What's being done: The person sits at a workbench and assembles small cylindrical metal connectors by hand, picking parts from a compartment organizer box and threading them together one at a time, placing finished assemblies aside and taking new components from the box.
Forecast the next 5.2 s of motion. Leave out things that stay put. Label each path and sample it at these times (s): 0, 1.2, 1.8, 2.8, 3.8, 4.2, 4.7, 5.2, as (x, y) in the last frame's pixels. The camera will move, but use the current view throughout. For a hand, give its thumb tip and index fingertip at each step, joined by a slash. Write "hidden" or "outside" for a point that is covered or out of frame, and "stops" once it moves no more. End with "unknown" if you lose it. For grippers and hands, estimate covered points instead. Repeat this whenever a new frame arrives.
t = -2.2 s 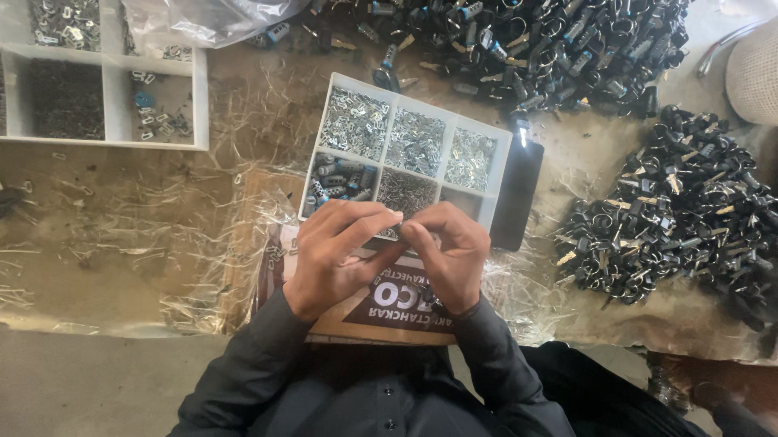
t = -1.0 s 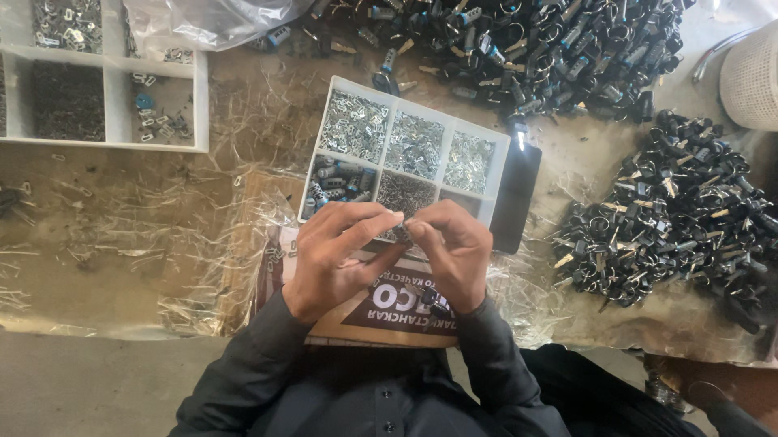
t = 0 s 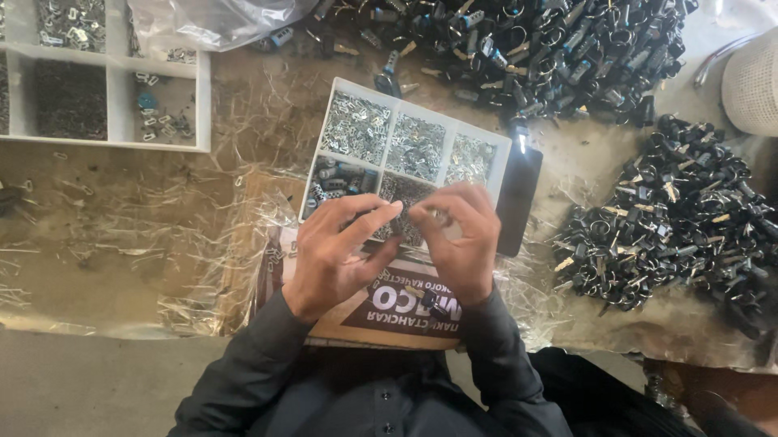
grey lock cylinder with blue end: (399, 223) (392, 228) (393, 230) (393, 233) (393, 238) (385, 252) (387, 311) (356, 369)
left hand: (394, 237)/(395, 205) (393, 239)/(391, 211) (397, 243)/(392, 214) (394, 246)/(390, 216) (391, 253)/(390, 221) (387, 266)/(381, 233) (390, 321)/(382, 290) (361, 380)/(348, 345)
right hand: (417, 210)/(423, 208) (402, 225)/(402, 222) (407, 226)/(406, 224) (410, 234)/(408, 230) (410, 242)/(409, 236) (422, 249)/(421, 237) (436, 319)/(445, 306) (430, 363)/(466, 337)

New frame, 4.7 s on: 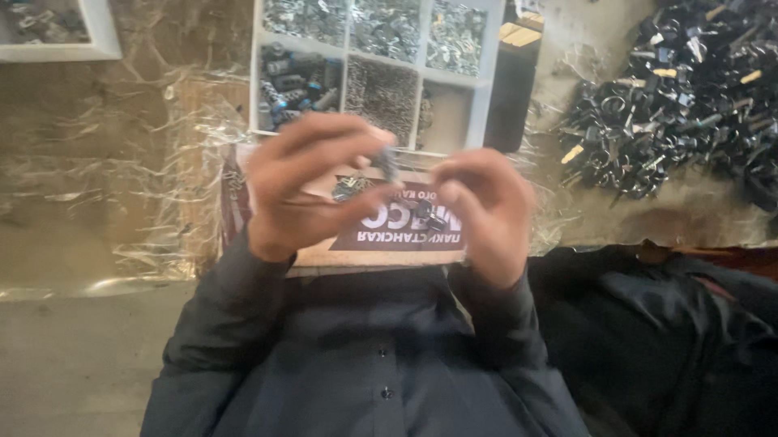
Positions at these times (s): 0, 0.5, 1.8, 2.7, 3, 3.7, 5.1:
grey lock cylinder with blue end: (388, 165) (361, 250) (471, 285) (459, 283) (462, 286) (454, 282) (357, 266)
left hand: (392, 182)/(377, 133) (369, 263)/(347, 222) (461, 301)/(476, 270) (450, 293)/(463, 268) (453, 297)/(461, 270) (450, 293)/(455, 266) (364, 280)/(349, 250)
right hand: (447, 183)/(456, 166) (443, 252)/(480, 218) (491, 279)/(484, 273) (465, 286)/(465, 278) (471, 257)/(481, 244) (468, 282)/(478, 280) (364, 260)/(383, 212)

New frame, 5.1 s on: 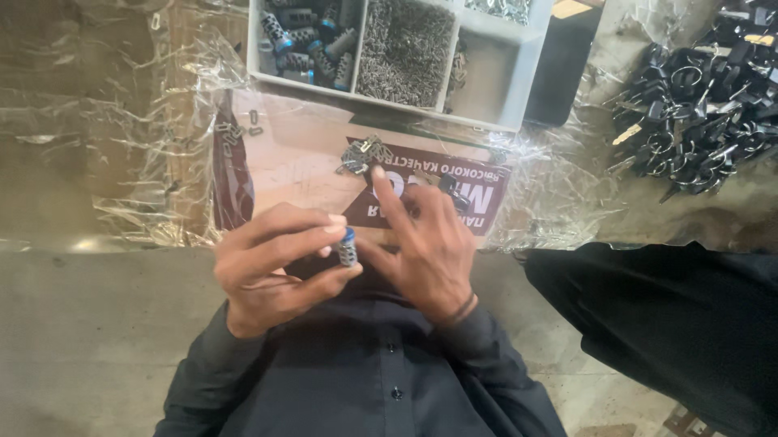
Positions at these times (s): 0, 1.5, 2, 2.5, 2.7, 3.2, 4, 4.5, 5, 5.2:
grey lock cylinder with blue end: (346, 248) (396, 260) (411, 267) (443, 254) (454, 263) (429, 271) (413, 270) (197, 253) (229, 235) (263, 255)
small flat metal wafer: (255, 131) (255, 131) (255, 131) (255, 131) (255, 131) (255, 131) (255, 131) (255, 131) (332, 236) (327, 251)
left hand: (354, 265)/(336, 226) (389, 272)/(391, 238) (401, 282)/(404, 246) (436, 271)/(442, 234) (444, 279)/(454, 243) (421, 288)/(426, 251) (404, 284)/(407, 256) (224, 271)/(173, 234) (246, 254)/(200, 215) (277, 270)/(239, 231)
right hand: (361, 239)/(387, 181) (412, 255)/(413, 256) (459, 235)/(475, 215) (463, 254)/(473, 239) (464, 267)/(476, 264) (463, 280)/(474, 277) (425, 280)/(431, 267) (246, 204)/(250, 149) (314, 243)/(312, 239) (310, 268)/(314, 262)

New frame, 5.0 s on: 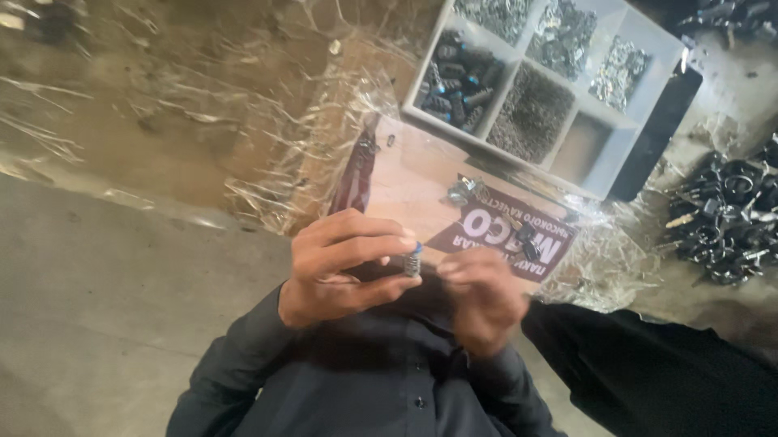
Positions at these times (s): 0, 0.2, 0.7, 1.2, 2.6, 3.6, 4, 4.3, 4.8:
grey lock cylinder with blue end: (412, 260) (434, 282) (454, 281) (402, 262) (474, 300) (483, 272) (502, 285) (505, 295) (495, 305)
black-headed keys on ring: (526, 242) (526, 242) (526, 242) (526, 242) (526, 242) (522, 246) (501, 286) (485, 291) (471, 299)
small flat metal wafer: (438, 268) (442, 282) (454, 282) hidden hidden hidden hidden hidden hidden
small flat metal wafer: (390, 141) (390, 141) (390, 141) (390, 141) (461, 291) hidden hidden hidden hidden
left hand: (412, 276)/(405, 241) (432, 295)/(432, 260) (445, 295)/(453, 264) (402, 277)/(392, 241) (467, 312)/(476, 281) (470, 282)/(486, 266) (490, 294)/(504, 273) (489, 305)/(502, 286) (480, 309)/(492, 293)
right hand: (444, 275)/(447, 272) (452, 297)/(463, 294) (453, 286)/(465, 287) (407, 248)/(419, 212) (473, 307)/(485, 301) (548, 261)/(570, 254) (533, 295)/(550, 284) (522, 298)/(537, 285) (514, 314)/(519, 299)

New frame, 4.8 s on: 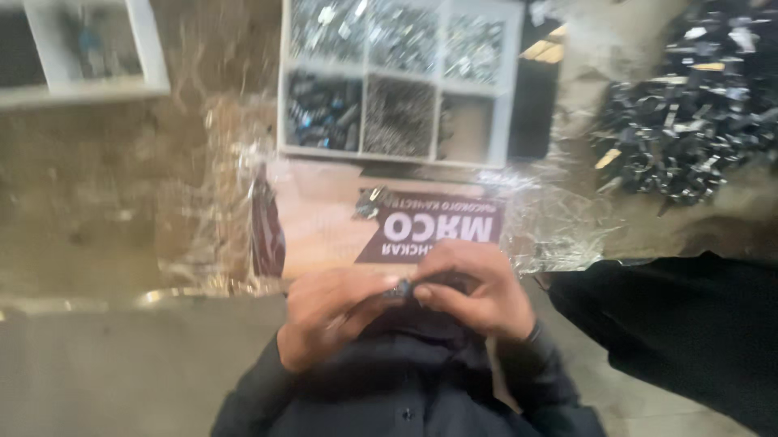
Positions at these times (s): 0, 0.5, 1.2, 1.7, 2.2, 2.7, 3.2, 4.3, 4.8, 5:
black-headed keys on ring: hidden hidden hidden (484, 250) (529, 247) (569, 166) (565, 184) stops
grey lock cylinder with blue end: hidden hidden hidden hidden hidden hidden hidden (425, 148) (391, 70) (389, 56)
left hand: (388, 297)/(383, 278) (360, 267)/(348, 252) (445, 242)/(438, 222) (502, 265)/(511, 251) (449, 259)/(442, 220) (370, 121)/(377, 95) (369, 113)/(372, 90) (412, 171)/(418, 104) (383, 92)/(381, 29) (389, 81)/(381, 20)
right hand: (423, 292)/(420, 276) (552, 127)/(580, 89) (764, 60)/(767, 60) (523, 253)/(513, 239) (590, 220)/(590, 204) (577, 179)/(587, 171) (588, 255)/(585, 248) (420, 174)/(437, 151) (411, 72)/(414, 52) (417, 76)/(421, 55)

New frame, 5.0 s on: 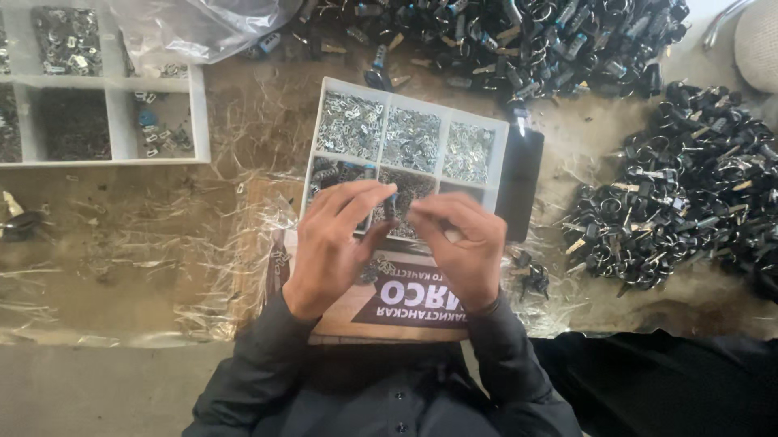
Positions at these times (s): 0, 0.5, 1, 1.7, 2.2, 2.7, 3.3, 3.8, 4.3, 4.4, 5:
grey lock cylinder with blue end: (391, 208) (390, 208) (387, 209) (375, 206) (378, 208) (377, 208) (379, 209) (378, 210) (380, 219) (380, 218) (373, 212)
left hand: (390, 222)/(388, 187) (386, 219)/(387, 191) (380, 222)/(383, 195) (377, 220)/(367, 187) (378, 220)/(371, 191) (379, 225)/(371, 193) (381, 226)/(376, 192) (377, 223)/(374, 193) (375, 226)/(376, 200) (376, 225)/(375, 200) (374, 224)/(367, 198)
right hand: (412, 218)/(416, 205) (404, 209)/(403, 203) (402, 213)/(398, 209) (403, 191)/(406, 183) (397, 216)/(392, 205) (400, 212)/(397, 208) (400, 211)/(398, 207) (396, 212)/(395, 206) (394, 221)/(393, 212) stops

